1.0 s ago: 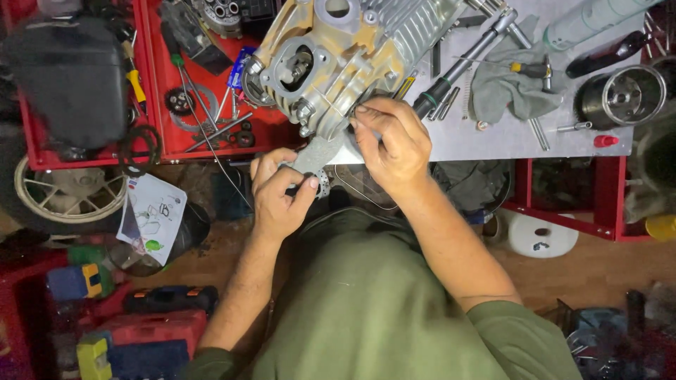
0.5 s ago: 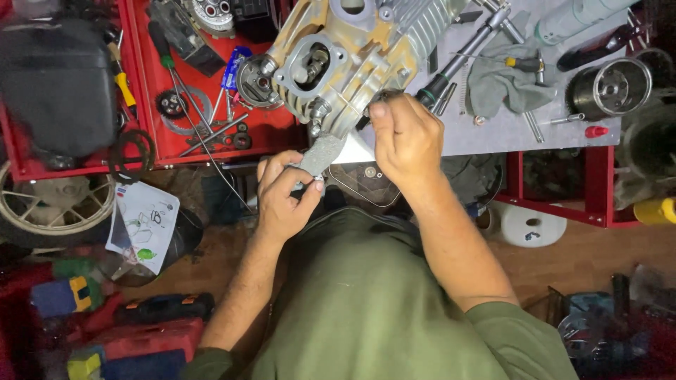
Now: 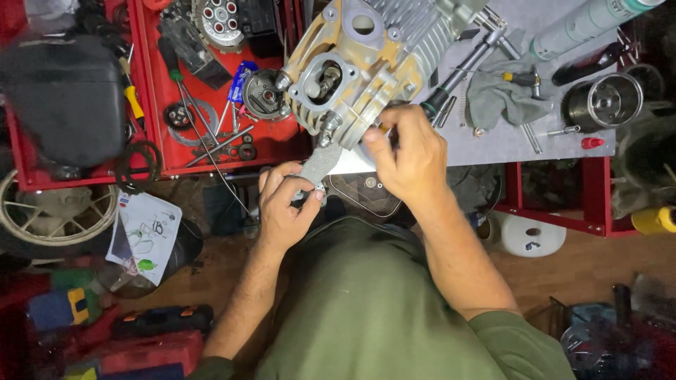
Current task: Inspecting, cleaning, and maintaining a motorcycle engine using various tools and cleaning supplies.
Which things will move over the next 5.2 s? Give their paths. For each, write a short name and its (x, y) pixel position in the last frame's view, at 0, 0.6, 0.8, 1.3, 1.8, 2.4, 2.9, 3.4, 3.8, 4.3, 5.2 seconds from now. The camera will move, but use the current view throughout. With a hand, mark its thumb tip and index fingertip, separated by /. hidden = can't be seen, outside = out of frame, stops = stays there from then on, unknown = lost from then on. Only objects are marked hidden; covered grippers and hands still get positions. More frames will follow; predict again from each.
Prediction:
small gray cleaning rag: (319, 165) (317, 164) (316, 163) (318, 161) (316, 160) (317, 160) (318, 161) (319, 160) (318, 161) (321, 160) (364, 178)
left hand: (320, 191)/(311, 191) (320, 193)/(310, 188) (319, 191)/(309, 187) (320, 189)/(310, 186) (318, 189)/(308, 185) (318, 187)/(309, 184) (317, 186)/(308, 182) (319, 183)/(309, 180) (319, 181)/(310, 177) (323, 178)/(313, 175) (324, 167)/(323, 152)
right hand: (376, 127)/(385, 128) (375, 127)/(387, 137) (374, 128)/(384, 137) (373, 130)/(384, 126) (371, 128)/(383, 126) (371, 128)/(378, 130) (369, 129)/(380, 128) (369, 127)/(378, 127) (369, 126)/(377, 133) (370, 126)/(377, 136) (369, 165)/(378, 143)

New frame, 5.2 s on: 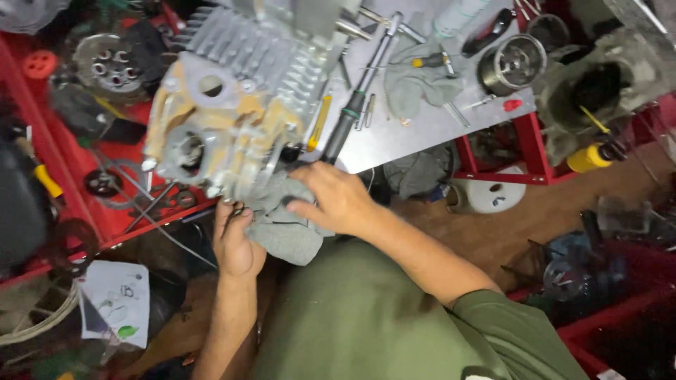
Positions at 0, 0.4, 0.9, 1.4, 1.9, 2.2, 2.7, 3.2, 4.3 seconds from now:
small gray cleaning rag: (283, 220) (364, 218) (442, 177) (455, 141) (432, 93) (442, 99) (446, 102) stops
small copper washer: (406, 121) (406, 121) (406, 121) hidden hidden hidden hidden (367, 169) (345, 137)
short steel cylindrical rod: (370, 111) (370, 111) (370, 111) (370, 111) (370, 111) (370, 111) (370, 111) (370, 111) (380, 129)
left hand: (253, 207)/(249, 192) (348, 192)/(345, 196) (413, 171)/(453, 139) (433, 191)/(428, 186) (404, 198)/(399, 186) (381, 189)/(377, 177) (340, 181)/(340, 168) (368, 155)/(364, 146) (359, 132)/(353, 125)
right hand: (288, 202)/(294, 175) (351, 197)/(357, 191) (441, 146)/(420, 152) (444, 119)/(442, 120) (420, 102)/(418, 93) (390, 109)/(391, 112) (393, 94)/(390, 92) (369, 157)/(368, 149) (384, 139)/(383, 110)

